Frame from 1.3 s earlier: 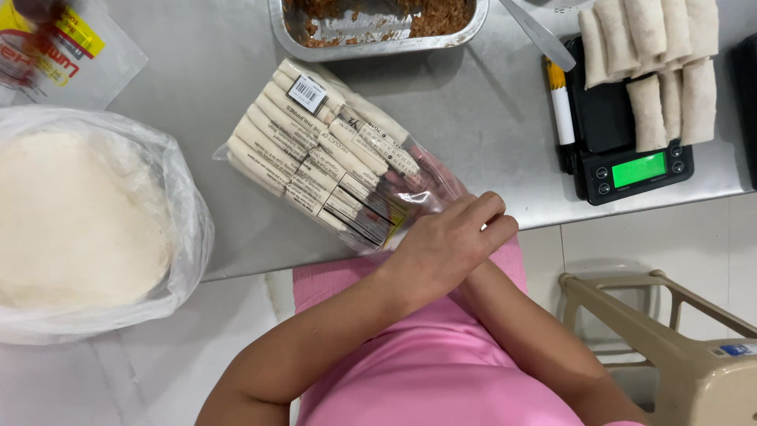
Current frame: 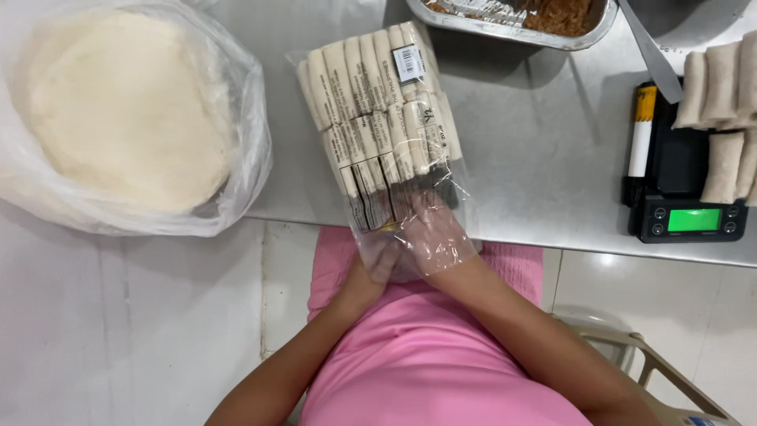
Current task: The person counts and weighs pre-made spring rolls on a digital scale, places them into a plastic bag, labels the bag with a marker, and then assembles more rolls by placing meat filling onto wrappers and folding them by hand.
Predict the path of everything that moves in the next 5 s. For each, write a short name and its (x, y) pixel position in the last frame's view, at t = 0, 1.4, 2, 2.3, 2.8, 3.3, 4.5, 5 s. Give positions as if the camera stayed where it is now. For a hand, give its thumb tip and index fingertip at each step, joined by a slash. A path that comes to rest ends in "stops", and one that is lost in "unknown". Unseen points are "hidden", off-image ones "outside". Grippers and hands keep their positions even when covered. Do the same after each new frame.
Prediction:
bunch of four spring rolls: (721, 168) outside (651, 228) (665, 233) (691, 288) (694, 295) (717, 298) (707, 279)
left hand: (406, 245)/(410, 248) (678, 191)/(694, 168) (642, 231)/(653, 180) (651, 258)/(683, 214) (703, 263)/(733, 253) (705, 208)/(726, 183) (717, 222)/(738, 192) (643, 268)/(685, 243)
right hand: (397, 238)/(400, 230) outside (667, 248)/(657, 195) (661, 252)/(658, 210) (694, 275)/(691, 247) (701, 277)/(691, 251) (705, 280)/(708, 258) (659, 253)/(673, 233)

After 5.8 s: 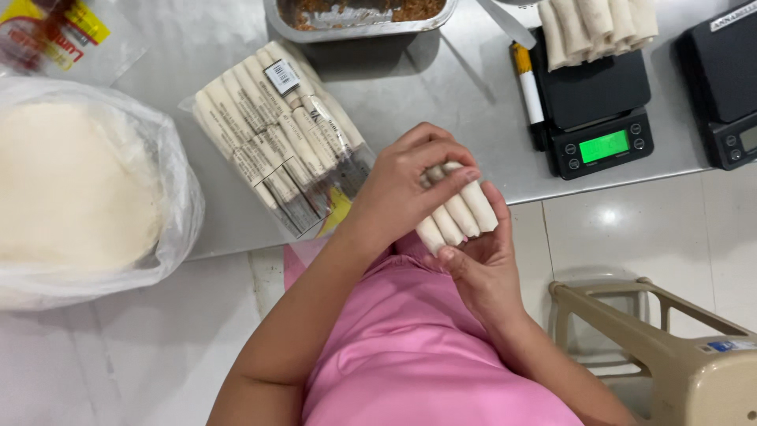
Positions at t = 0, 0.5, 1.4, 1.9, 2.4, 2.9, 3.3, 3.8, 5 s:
clear printed bag of spring rolls: (287, 142) (287, 142) (307, 175) (309, 168) (287, 154) (272, 142) (282, 125) stops
bunch of four spring rolls: (455, 211) (389, 268) (329, 237) (312, 226) (292, 214) (296, 211) hidden hidden hidden
bunch of five spring rolls: (601, 20) (601, 20) (601, 20) (601, 20) (601, 20) (601, 20) (601, 20) (673, 12) (568, 166)
left hand: (474, 174)/(474, 161) (335, 285)/(329, 264) (372, 288)/(384, 281) (367, 274)/(373, 273) (333, 263)/(337, 263) (293, 239)/(295, 236) (358, 184)/(368, 181) outside (560, 184)/(577, 134)
right hand: (444, 252)/(488, 185) (417, 287)/(410, 235) (356, 259)/(363, 213) (336, 250)/(355, 219) (335, 229)/(335, 203) (475, 273)/(463, 237) (683, 27)/(701, 3) (691, 4)/outside (577, 176)/(570, 139)

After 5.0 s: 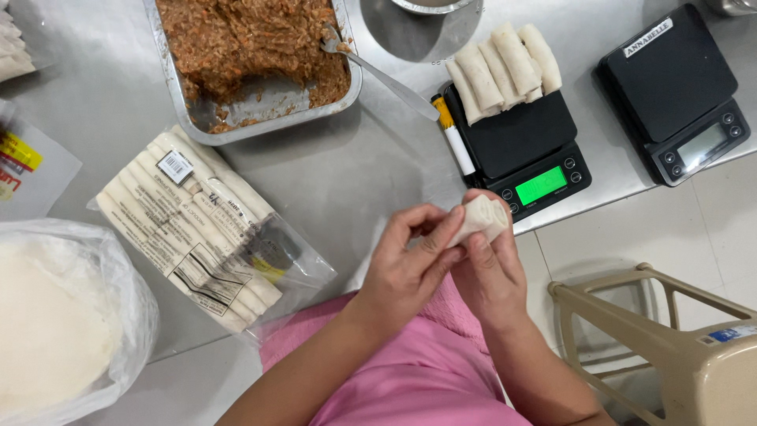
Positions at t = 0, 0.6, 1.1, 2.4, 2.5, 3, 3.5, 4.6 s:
bunch of five spring rolls: (479, 221) (554, 219) (539, 207) (528, 208) (518, 211) (527, 209) (553, 206) (369, 312)
left hand: (460, 251)/(459, 208) (493, 87)/(490, 84) (491, 162)/(496, 119) (477, 170)/(496, 132) (471, 195)/(491, 159) (490, 193)/(509, 176) (517, 85)/(502, 41) (420, 329)/(352, 213)
right hand: (478, 239)/(472, 198) (547, 202)/(549, 188) (530, 193)/(518, 162) (517, 194)/(513, 179) (503, 198)/(496, 184) (506, 207)/(505, 175) (547, 199)/(537, 170) (467, 388)/(449, 229)

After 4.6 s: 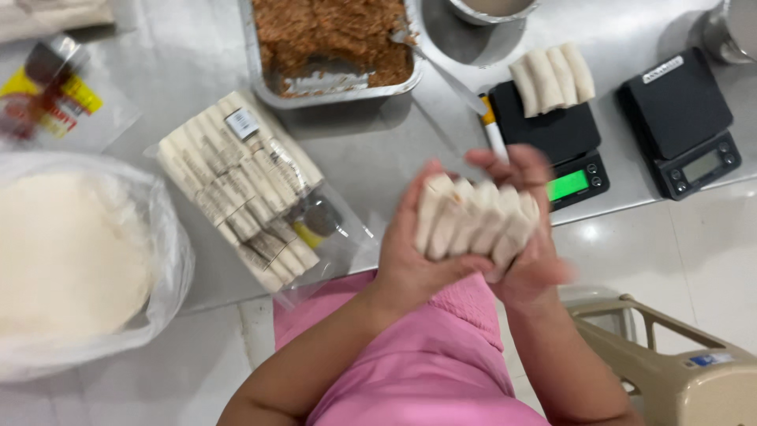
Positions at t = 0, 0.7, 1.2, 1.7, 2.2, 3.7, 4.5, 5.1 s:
clear printed bag of spring rolls: (252, 195) (252, 195) (255, 193) (254, 188) (264, 191) (278, 164) (338, 142) (338, 142)
bunch of five spring rolls: (475, 221) (437, 249) (337, 303) (340, 261) (345, 224) (344, 179) hidden hidden
bunch of six spring rolls: (551, 79) (551, 79) (551, 79) (551, 79) (551, 79) (551, 79) (596, 69) (565, 155)
left hand: (486, 267)/(428, 166) (372, 293)/(353, 237) (295, 275)/(302, 250) (309, 248)/(314, 227) (366, 243)/(366, 240) (338, 212)/(346, 195) (556, 77)/(560, 76) (566, 166)/(576, 122)
right hand: (567, 278)/(544, 162) (445, 281)/(481, 225) (371, 318)/(364, 257) (353, 288)/(384, 240) (362, 269)/(383, 218) (457, 247)/(435, 218) (605, 66)/(603, 38) (573, 164)/(558, 134)

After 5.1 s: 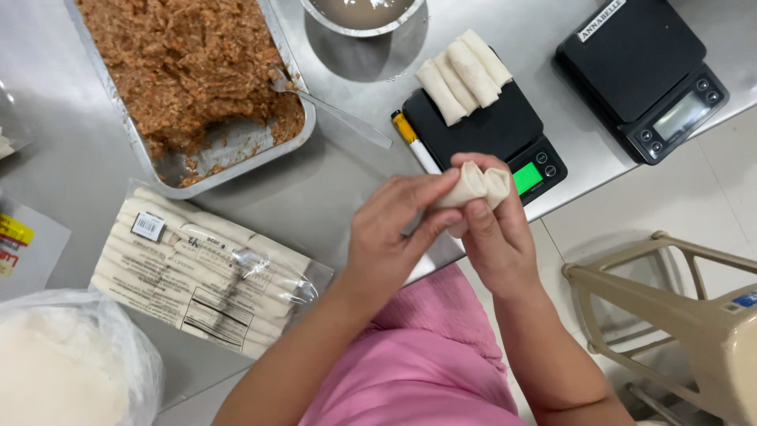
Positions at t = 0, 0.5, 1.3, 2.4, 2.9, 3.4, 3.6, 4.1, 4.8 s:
bunch of six spring rolls: (473, 189) (497, 220) (505, 208) (516, 210) (527, 212) (518, 205) (525, 201) (540, 202) (457, 300)
left hand: (464, 216)/(457, 168) (458, 151)/(464, 136) (485, 199)/(495, 180) (493, 201)/(500, 178) (449, 94)/(458, 96) (494, 185)/(497, 156) (495, 198)/(502, 171) (465, 88)/(473, 95) (393, 304)/(414, 235)
right hand: (481, 202)/(467, 159) (490, 203)/(478, 178) (494, 196)/(484, 161) (505, 197)/(498, 168) (526, 194)/(516, 173) (521, 188)/(511, 166) (521, 180)/(509, 163) (542, 189)/(527, 168) (458, 291)/(455, 249)

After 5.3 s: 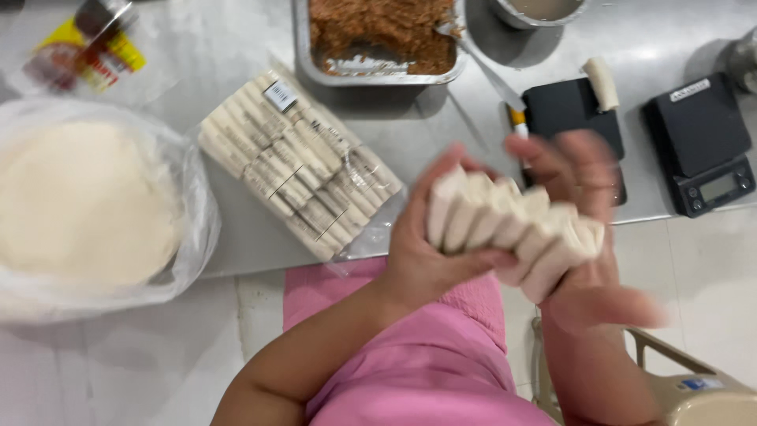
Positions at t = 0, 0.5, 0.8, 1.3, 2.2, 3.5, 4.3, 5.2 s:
clear printed bag of spring rolls: (302, 166) (302, 166) (308, 163) (312, 167) (308, 161) (304, 160) (307, 155) (358, 153)
bunch of six spring rolls: (511, 227) (492, 179) (427, 283) (386, 239) (352, 213) hidden hidden hidden
single spring roll: (601, 84) (601, 84) (601, 84) hidden hidden (410, 232) (378, 196) hidden
left hand: (512, 261)/(464, 157) (456, 249)/(429, 158) (371, 266)/(379, 217) (364, 270)/(386, 249) (351, 267)/(360, 254) (380, 222)/(387, 184) (405, 212)/(406, 210) (370, 100)/(362, 111)
right hand: (591, 221)/(552, 158) (458, 235)/(547, 185) (448, 308)/(433, 244) (395, 276)/(411, 213) (358, 257)/(375, 193) (418, 251)/(432, 237) (384, 209)/(398, 175) (369, 252)/(390, 184)

